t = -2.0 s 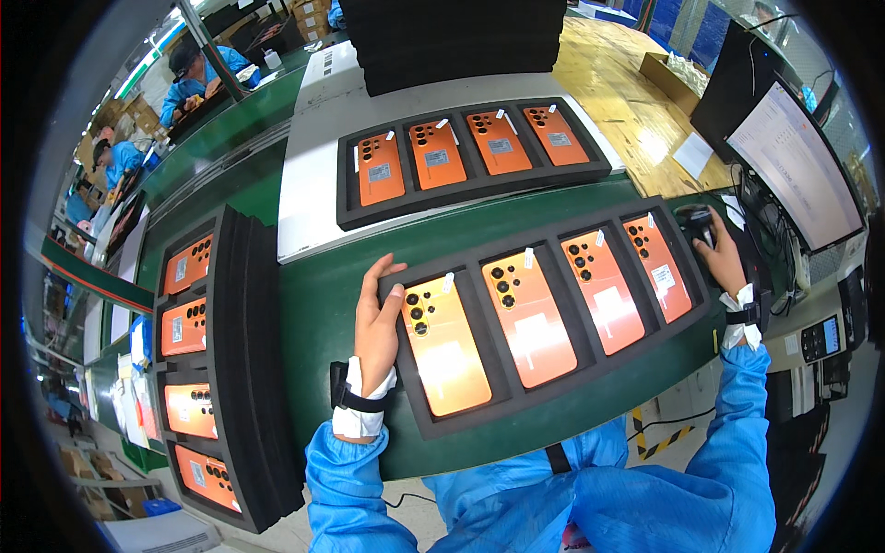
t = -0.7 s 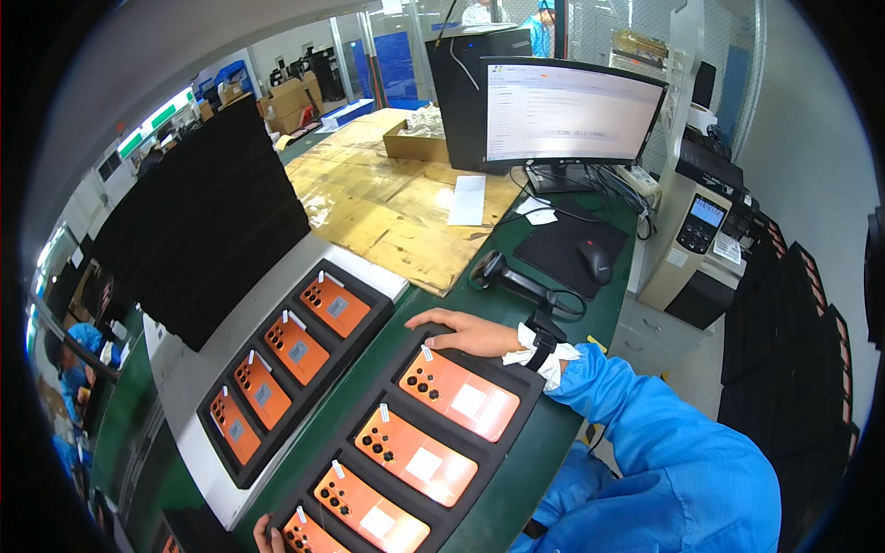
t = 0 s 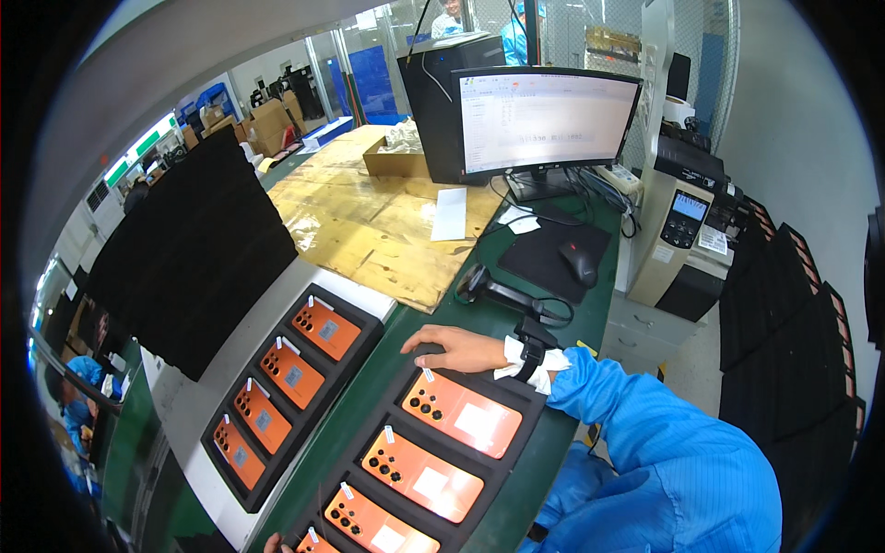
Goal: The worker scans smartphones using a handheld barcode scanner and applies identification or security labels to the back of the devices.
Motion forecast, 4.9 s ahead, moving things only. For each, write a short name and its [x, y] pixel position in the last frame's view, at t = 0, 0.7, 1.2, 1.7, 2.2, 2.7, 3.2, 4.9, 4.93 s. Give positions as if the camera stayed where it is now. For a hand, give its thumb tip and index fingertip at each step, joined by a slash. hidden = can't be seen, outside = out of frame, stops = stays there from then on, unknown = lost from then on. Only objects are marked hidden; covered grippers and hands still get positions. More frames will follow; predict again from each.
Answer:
left hand: outside/[295, 543] outside/[292, 543] [289, 552]/[283, 539] outside/[284, 541] outside/[282, 541] outside/[284, 542] outside/[286, 539] [306, 543]/[292, 529] [306, 543]/[291, 529]
right hand: [418, 364]/[409, 352] [429, 363]/[411, 352] [428, 364]/[412, 352] [429, 364]/[411, 352] [429, 363]/[411, 352] [428, 363]/[410, 352] [434, 361]/[413, 348] [448, 342]/[422, 331] [447, 343]/[421, 330]

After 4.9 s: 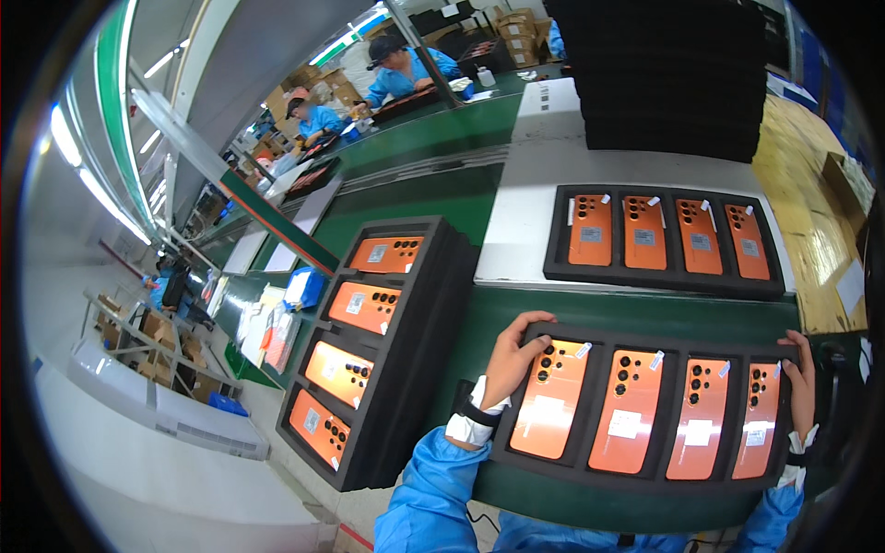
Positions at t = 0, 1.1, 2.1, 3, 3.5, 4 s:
white barcode label strip: hidden hidden hidden [756, 529] [774, 481] [764, 476]
left hand: [546, 340]/[553, 319] [515, 315]/[525, 307] [558, 313]/[567, 305] [676, 486]/[684, 469] [658, 439]/[675, 392] [717, 447]/[711, 440]
right hand: [788, 367]/[787, 335] [770, 349]/[770, 328] unknown

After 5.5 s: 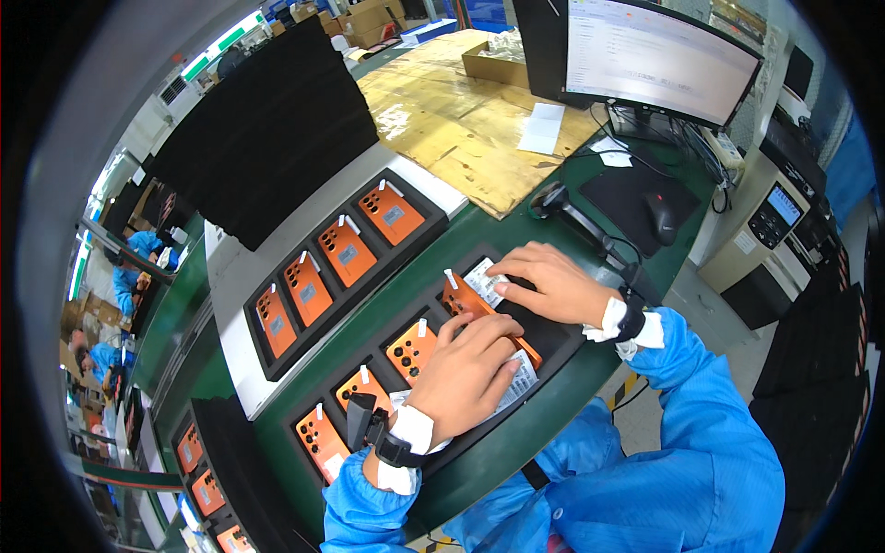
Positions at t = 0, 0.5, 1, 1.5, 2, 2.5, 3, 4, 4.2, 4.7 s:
orange smartphone: [422, 357] [422, 357] [422, 357] [422, 357] [422, 357] [420, 371] [416, 369] [435, 373] stops
white barcode label strip: [509, 383] [500, 388] [453, 398] [456, 411] [461, 436] [437, 439] [434, 440] [436, 427] [439, 426] [394, 441]
white barcode label: hidden hidden hidden hidden [522, 314] [432, 335] [423, 328] hidden hidden hidden
left hand: [512, 366]/[512, 354] [503, 370]/[503, 356] [451, 392]/[447, 383] [452, 396]/[446, 389] [464, 416]/[464, 407] [443, 417]/[450, 402] [437, 418]/[446, 404] [431, 421]/[426, 401] [428, 418]/[422, 403] [385, 430]/[384, 430]
right hand: [504, 288]/[498, 274] [517, 272]/[507, 260] [489, 385]/[488, 371] [466, 369]/[472, 368] [522, 306]/[515, 292] [449, 338]/[439, 333] [450, 379]/[427, 355] [431, 401]/[439, 393] [431, 397]/[439, 390] [466, 352]/[457, 334]

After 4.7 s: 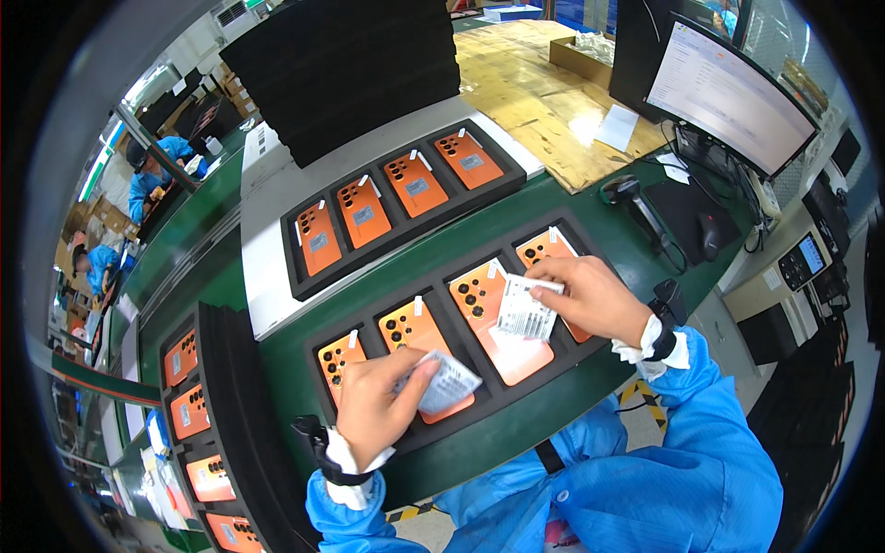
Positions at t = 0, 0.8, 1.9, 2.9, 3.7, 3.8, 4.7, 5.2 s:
orange smartphone: [423, 353] [400, 340] [435, 360] stops
orange smartphone: [346, 372] [346, 372] [346, 372] [346, 372] [346, 372] [346, 372] [346, 372] [355, 389]
white barcode label strip: [442, 382] [427, 406] [416, 358] [420, 357] stops
white barcode label: [528, 307] [431, 328] hidden hidden hidden hidden hidden hidden
left hand: [438, 367]/[433, 368] [428, 386]/[423, 376] [316, 355]/[327, 341] [321, 360]/[337, 349] [322, 362]/[338, 351] [320, 363]/[337, 351] [327, 379]/[343, 360] [370, 405]/[391, 396]
right hand: [536, 302]/[526, 284] [457, 328]/[447, 301] [438, 348]/[423, 340] [443, 363]/[437, 351] [442, 360]/[437, 349] [442, 360]/[437, 349] [442, 360]/[436, 348] [444, 356]/[434, 341]

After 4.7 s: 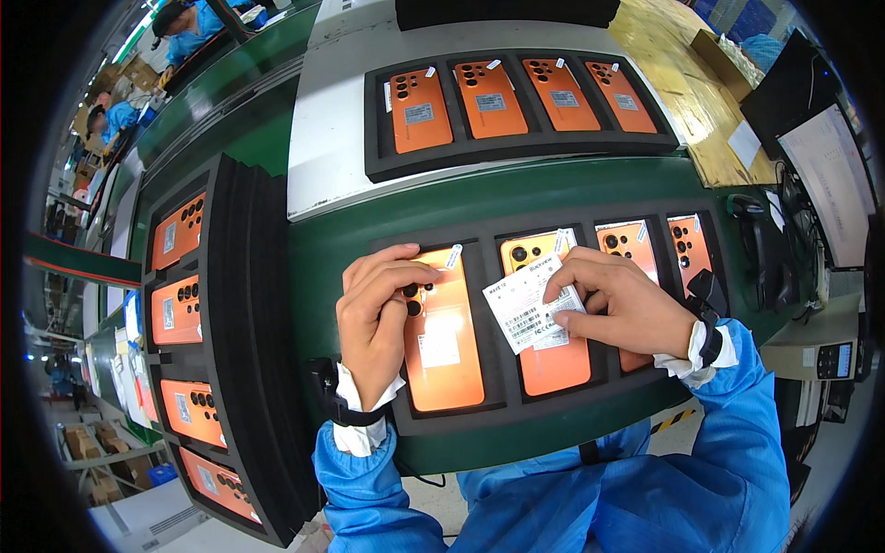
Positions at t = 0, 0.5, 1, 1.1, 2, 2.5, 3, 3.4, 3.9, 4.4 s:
black handheld barcode scanner: [759, 242] [759, 242] [759, 242] [759, 242] [759, 242] hidden hidden hidden hidden [739, 220]
black foam four-slot tray: [596, 310] [596, 310] [596, 310] [596, 310] [596, 310] [603, 208] [518, 86] [518, 85] stops
orange smartphone: [693, 263] [693, 263] [693, 263] [693, 263] [693, 263] [695, 189] [609, 87] [609, 88] [622, 83] [622, 83]
orange smartphone: [632, 293] [632, 293] [632, 293] [632, 293] [632, 293] [634, 200] [548, 83] [548, 82] [560, 79] [560, 79]
orange smartphone: [546, 314] [546, 314] [546, 314] [546, 314] [546, 314] [536, 214] [477, 86] [478, 84] [486, 82] [486, 82]
orange smartphone: [441, 330] [440, 329] [427, 335] [426, 334] [440, 327] [414, 234] [399, 98] stops
white barcode label strip: [532, 304] [529, 298] [478, 281] [456, 278] hidden hidden hidden hidden hidden hidden
left hand: [398, 305]/[427, 282] [453, 354]/[483, 348] [432, 347]/[447, 353] [429, 345]/[444, 353] [377, 380]/[365, 345] [366, 305]/[336, 254] [357, 137]/[355, 130] [356, 130]/[355, 123] [359, 200]/[347, 180] [413, 257]/[407, 239]
right hand: [562, 319]/[555, 300] [560, 314]/[552, 290] [511, 299]/[490, 277] [485, 301]/[463, 276] [722, 268]/[723, 252] [731, 211]/[717, 189] [645, 107]/[640, 109] [647, 104]/[640, 102] [716, 161]/[712, 148] [735, 238]/[754, 205]

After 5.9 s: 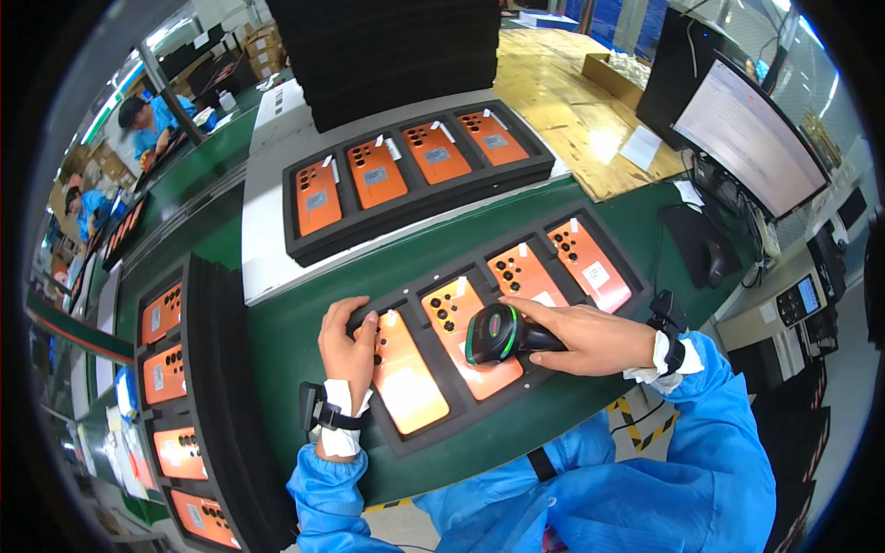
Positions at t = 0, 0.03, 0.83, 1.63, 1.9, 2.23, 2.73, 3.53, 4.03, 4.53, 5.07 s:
black handheld barcode scanner: [514, 336] [509, 338] [610, 223] [652, 234] stops
left hand: [367, 315]/[362, 302] [367, 315]/[362, 301] [351, 342]/[364, 315] [320, 331]/[320, 309] [314, 322]/[313, 306] [298, 330]/[306, 313] [303, 336]/[299, 323] [300, 343]/[301, 329] [299, 339]/[301, 329] [295, 337]/[301, 320] [296, 334]/[302, 317]
right hand: [537, 358]/[504, 297] [534, 360]/[500, 299] [616, 255]/[622, 202] [584, 243]/[581, 219] [539, 227]/[531, 217] [543, 227]/[539, 229] stops

